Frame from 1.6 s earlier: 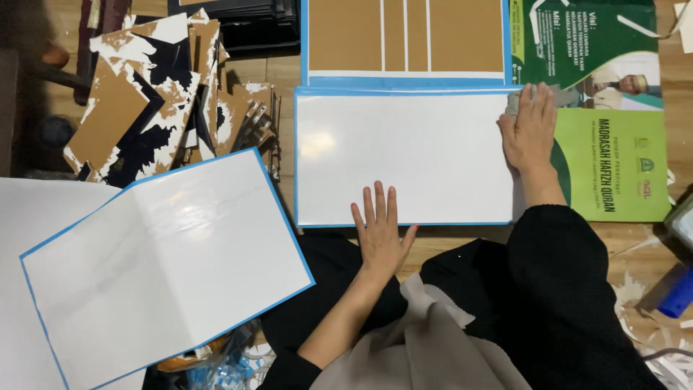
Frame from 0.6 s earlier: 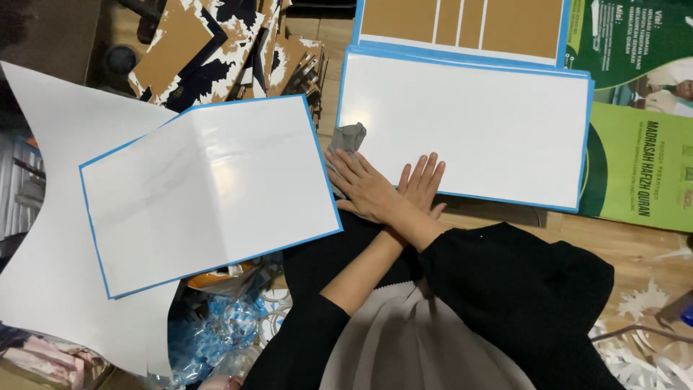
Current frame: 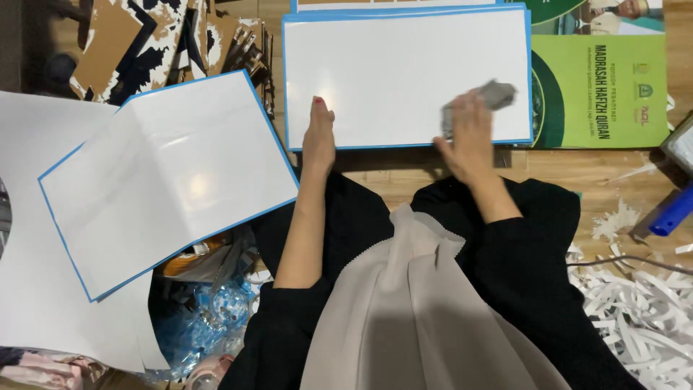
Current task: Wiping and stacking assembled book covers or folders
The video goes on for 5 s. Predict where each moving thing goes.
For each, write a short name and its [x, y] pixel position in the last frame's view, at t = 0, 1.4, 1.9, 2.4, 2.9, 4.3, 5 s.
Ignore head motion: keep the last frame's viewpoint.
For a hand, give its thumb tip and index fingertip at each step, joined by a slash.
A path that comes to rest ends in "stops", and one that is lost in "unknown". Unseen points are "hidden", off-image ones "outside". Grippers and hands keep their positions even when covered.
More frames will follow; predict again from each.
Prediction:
gray wiping cloth: [484, 100] [407, 110] [388, 8] [401, 74] [427, 50] [424, 18] [426, 117]
left hand: [319, 103]/[315, 101] [358, 92]/[337, 62] stops
right hand: [426, 141]/[451, 101] [401, 133]/[397, 128] [375, 24]/[377, 27] [381, 87]/[385, 91] [404, 68]/[406, 67] [406, 33]/[403, 29] [403, 130]/[405, 132]

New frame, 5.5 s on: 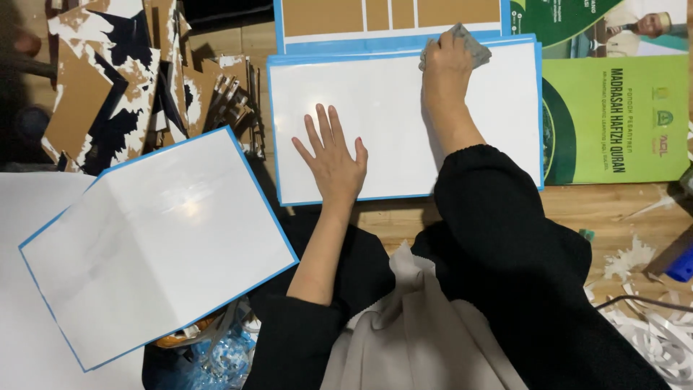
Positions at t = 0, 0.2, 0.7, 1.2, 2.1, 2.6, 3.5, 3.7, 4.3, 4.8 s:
gray wiping cloth: [461, 48] [464, 47] [470, 155] [470, 173] [470, 55] [470, 51] [470, 177] [474, 138] [372, 61] [523, 54]
right hand: [436, 55]/[434, 55] [437, 59]/[437, 52] [438, 168]/[440, 171] [442, 187]/[442, 188] [440, 56]/[437, 65] [422, 62]/[442, 54] [434, 180]/[437, 177] [432, 141]/[437, 136] [331, 61]/[336, 59] [475, 44]/[481, 43]

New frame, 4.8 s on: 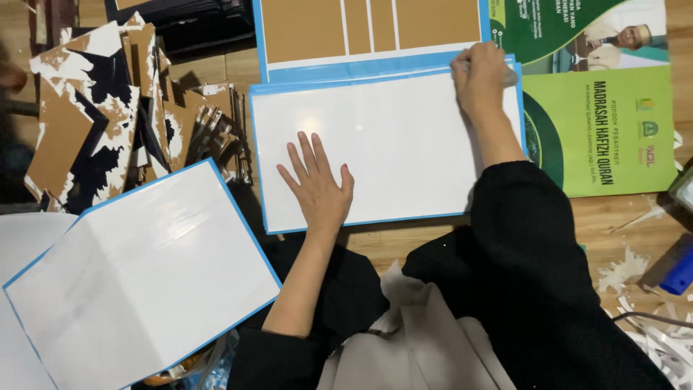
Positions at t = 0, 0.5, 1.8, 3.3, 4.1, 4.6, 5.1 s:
gray wiping cloth: [500, 74] [439, 84] [297, 207] [520, 208] [517, 179] [524, 71] [524, 153]
left hand: [343, 167]/[313, 136] [346, 165]/[313, 136] [381, 180]/[373, 152] [321, 171]/[291, 159] [446, 192]/[442, 157] stops
right hand: [454, 65]/[459, 64] [398, 82]/[398, 76] [279, 239]/[279, 234] [505, 206]/[515, 205] [515, 178]/[516, 177] [513, 71]/[521, 70] [516, 155]/[528, 152]

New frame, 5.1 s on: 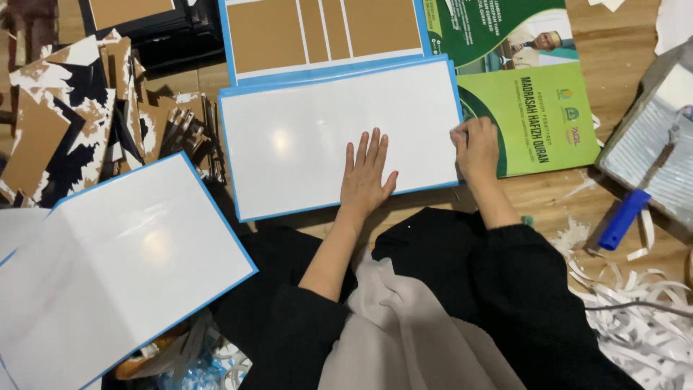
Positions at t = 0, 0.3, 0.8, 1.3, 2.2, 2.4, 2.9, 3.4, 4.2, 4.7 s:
gray wiping cloth: [459, 134] [504, 189] [459, 163] [388, 111] [380, 64] [393, 120] [363, 132] [364, 107] [338, 81] [349, 164]
left hand: [398, 173]/[386, 137] [388, 207]/[370, 173] [350, 206]/[338, 182] [335, 177]/[319, 146] [332, 170]/[316, 137] [333, 171]/[316, 138] [333, 172]/[315, 139] [332, 168]/[308, 138] [292, 150]/[273, 125] [295, 152]/[274, 125]
right hand: [453, 137]/[462, 133] [499, 179]/[520, 163] [464, 159]/[464, 149] [368, 129]/[370, 126] [362, 77]/[362, 76] [370, 129]/[373, 132] [340, 141]/[342, 141] [347, 121]/[344, 119] [315, 90]/[317, 91] [325, 173]/[326, 172]

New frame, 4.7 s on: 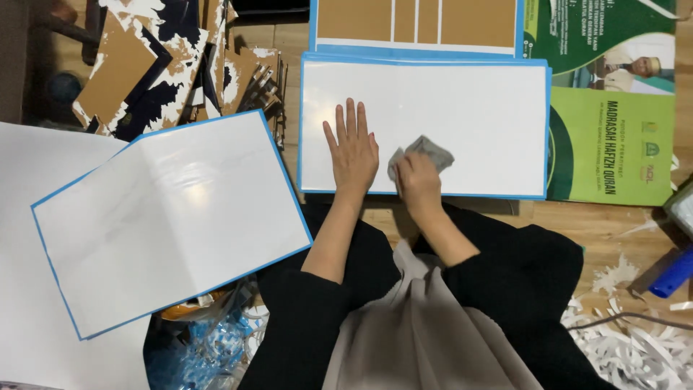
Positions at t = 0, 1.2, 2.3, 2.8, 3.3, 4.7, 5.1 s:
gray wiping cloth: [423, 156] [597, 215] [519, 214] stops
white book cover with blue border: [173, 220] [173, 220] [178, 190] [151, 200] [457, 50] [430, 131] [426, 130]
left hand: [373, 132]/[361, 101] [433, 209]/[439, 177] [69, 284]/[65, 289] outside/[10, 312] [240, 123]/[247, 120] [461, 174]/[455, 145] [458, 166]/[460, 136]
right hand: [400, 161]/[401, 160] [690, 220]/[652, 232] [491, 197]/[515, 161] [322, 170]/[324, 160] [657, 142]/[687, 117] [539, 184]/[546, 180] [537, 196]/[525, 202]

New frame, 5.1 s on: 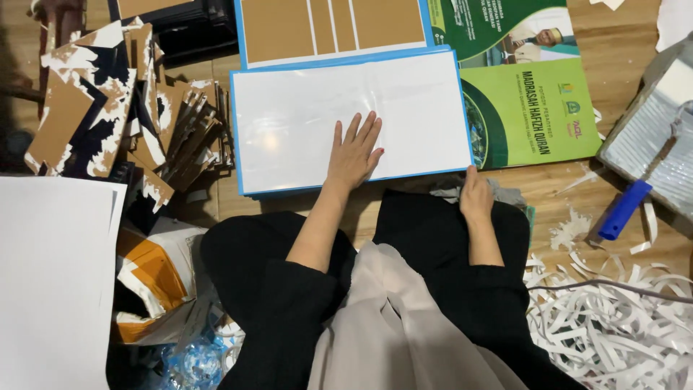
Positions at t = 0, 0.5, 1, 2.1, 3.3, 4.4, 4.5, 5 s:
gray wiping cloth: [493, 194] [482, 194] [371, 161] [359, 107] [366, 124] [361, 198] [349, 163] [311, 93]
left hand: [384, 148]/[380, 120] [378, 144]/[365, 116] [344, 144]/[334, 116] [340, 146]/[332, 116] [340, 146]/[332, 114] [296, 139]/[282, 108] stops
right hand: [472, 166]/[467, 175] [457, 189]/[454, 186] [391, 160]/[383, 153] [369, 118]/[367, 102] [381, 112]/[378, 111] [372, 196]/[370, 195] [363, 167]/[361, 164] [329, 104]/[321, 95]

